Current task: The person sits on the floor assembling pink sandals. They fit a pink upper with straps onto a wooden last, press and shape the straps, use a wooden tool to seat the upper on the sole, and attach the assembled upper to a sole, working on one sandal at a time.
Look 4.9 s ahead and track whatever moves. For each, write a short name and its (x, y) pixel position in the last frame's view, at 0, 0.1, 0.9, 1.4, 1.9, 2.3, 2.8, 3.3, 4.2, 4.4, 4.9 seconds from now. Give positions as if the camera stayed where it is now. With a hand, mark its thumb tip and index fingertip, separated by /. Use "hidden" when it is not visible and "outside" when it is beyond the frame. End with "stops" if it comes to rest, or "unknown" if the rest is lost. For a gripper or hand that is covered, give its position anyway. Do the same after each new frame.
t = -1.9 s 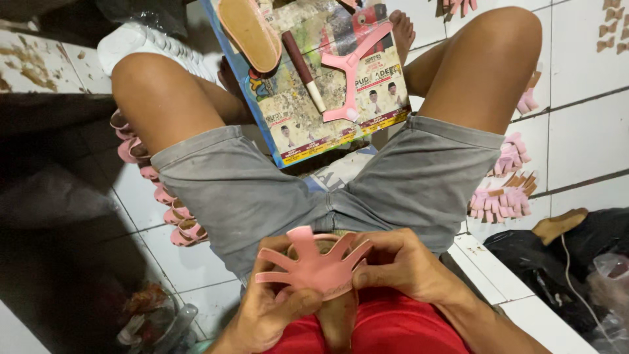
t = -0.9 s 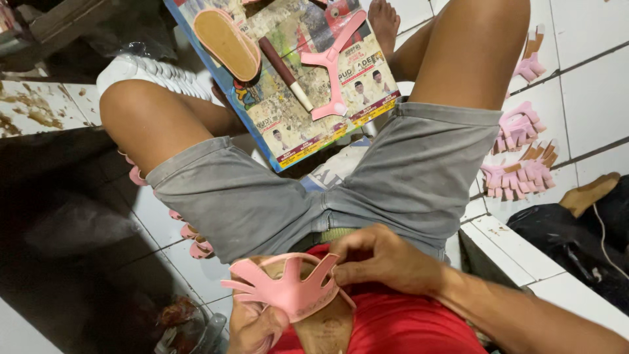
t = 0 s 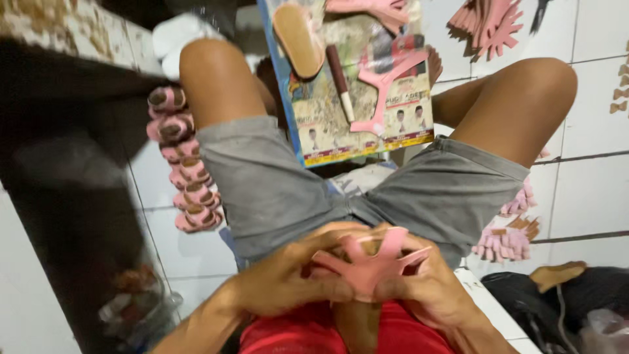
wooden shoe last: (359, 310) (364, 304) (363, 262) (359, 280) (376, 299) (396, 310) (348, 289) (347, 301) (347, 306) (347, 310) (352, 316)
pink multi-strap toe upper: (371, 270) (387, 272) (376, 219) (375, 243) (393, 271) (374, 263) (350, 253) (357, 270) (358, 280) (360, 281) (367, 310)
left hand: (348, 296)/(363, 245) (367, 289)/(365, 242) (335, 227)/(349, 220) (332, 241)/(343, 240) (355, 257)/(362, 262) (368, 319)/(403, 298) (349, 262)/(341, 223) (356, 275)/(350, 244) (353, 290)/(348, 255) (353, 294)/(350, 260) (354, 333)/(351, 298)
right hand: (383, 292)/(358, 248) (403, 291)/(376, 245) (393, 227)/(368, 192) (386, 251)/(366, 214) (419, 287)/(394, 248) (446, 323)/(406, 312) (354, 275)/(350, 193) (364, 225)/(372, 230) (384, 257)/(378, 236) (386, 269)/(374, 248) (382, 310)/(378, 288)

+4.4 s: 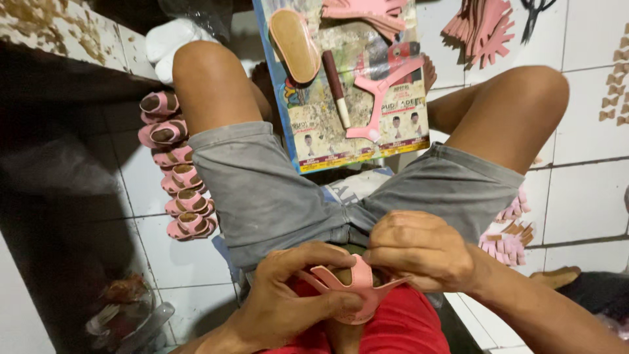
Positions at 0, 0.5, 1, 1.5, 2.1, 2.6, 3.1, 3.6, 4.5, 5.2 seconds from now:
wooden shoe last: (344, 323) (350, 329) (330, 302) (326, 309) (338, 324) (339, 315) (342, 314) (363, 331) (367, 314) (375, 309)
pink multi-strap toe upper: (358, 292) (364, 321) (322, 275) (317, 282) (331, 320) (340, 286) (342, 287) (375, 331) (383, 291) (374, 293)
left hand: (350, 306)/(347, 269) (352, 346)/(348, 309) (309, 280)/(312, 247) (299, 287)/(303, 254) (319, 335)/(320, 288) (333, 289)/(342, 263) (338, 299)/(342, 266) (356, 342)/(369, 305) (362, 271)/(368, 270) (359, 313)/(358, 283)
right hand: (385, 279)/(373, 257) (381, 321)/(376, 299) (361, 261)/(349, 248) (353, 253)/(351, 257) (362, 307)/(283, 235) (390, 267)/(384, 255) (375, 253)/(376, 261) (392, 319)/(317, 241) (413, 306)/(400, 255) (401, 313)/(430, 200)

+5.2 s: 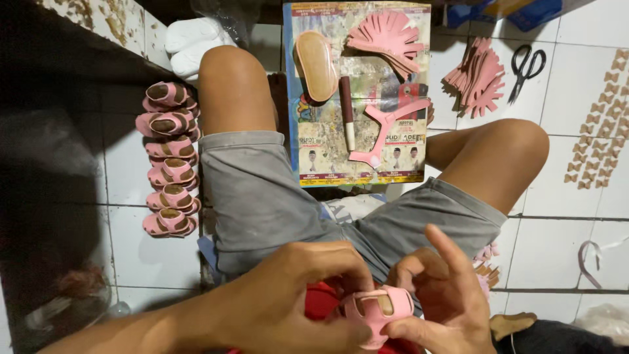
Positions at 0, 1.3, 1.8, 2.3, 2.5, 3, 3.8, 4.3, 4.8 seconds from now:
wooden shoe last: (374, 329) (321, 256) (318, 146) (319, 151) (319, 151) (319, 151) (319, 151) (320, 142) (332, 138)
pink multi-strap toe upper: (378, 313) (335, 226) (322, 133) (321, 133) (321, 133) (321, 133) (321, 133) (325, 131) (324, 115)
pink Y-shaped ankle strap: (386, 123) (386, 123) (392, 119) (403, 110) (374, 171) (356, 188) (367, 196) (447, 164) (379, 189)
left hand: (366, 330)/(364, 301) (319, 239)/(342, 208) (328, 158)/(315, 110) (351, 155)/(357, 154) (353, 158)/(374, 181) (355, 191)/(365, 165) (365, 209)/(371, 178) (342, 137)/(322, 95) (340, 123)/(333, 109)
right hand: (394, 336)/(433, 231) (371, 186)/(376, 163) (391, 95)/(416, 90) (417, 109)/(416, 92) (403, 200)/(391, 192) (384, 219)/(392, 218) (382, 215)/(396, 213) (436, 197)/(440, 193) (390, 209)/(400, 203)

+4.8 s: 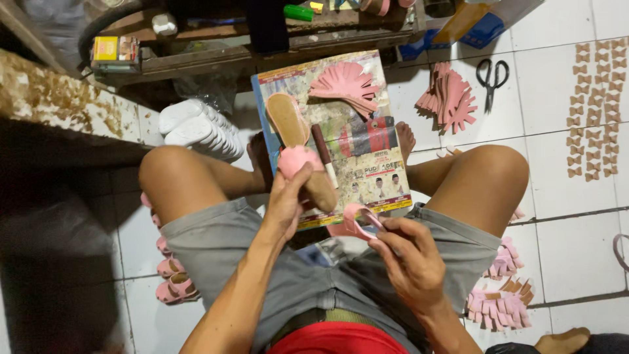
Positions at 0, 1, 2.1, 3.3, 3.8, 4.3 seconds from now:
wooden shoe last: (311, 181) (337, 209) (329, 214) (354, 192) (368, 180) (255, 208)
pink multi-strap toe upper: (299, 162) (315, 196) (308, 204) (338, 171) (371, 157) (255, 226)
pink Y-shaped ankle strap: (358, 222) (355, 217) (349, 215) (362, 219) (361, 209) (246, 207)
left hand: (313, 167)/(308, 155) (344, 235)/(341, 201) (336, 230)/(335, 203) (356, 225)/(338, 205) (351, 216)/(336, 204) (259, 214)/(255, 206)
right hand: (372, 240)/(379, 232) (355, 248)/(370, 214) (355, 249)/(367, 217) (383, 216)/(383, 200) (381, 217)/(378, 210) (273, 211)/(268, 189)

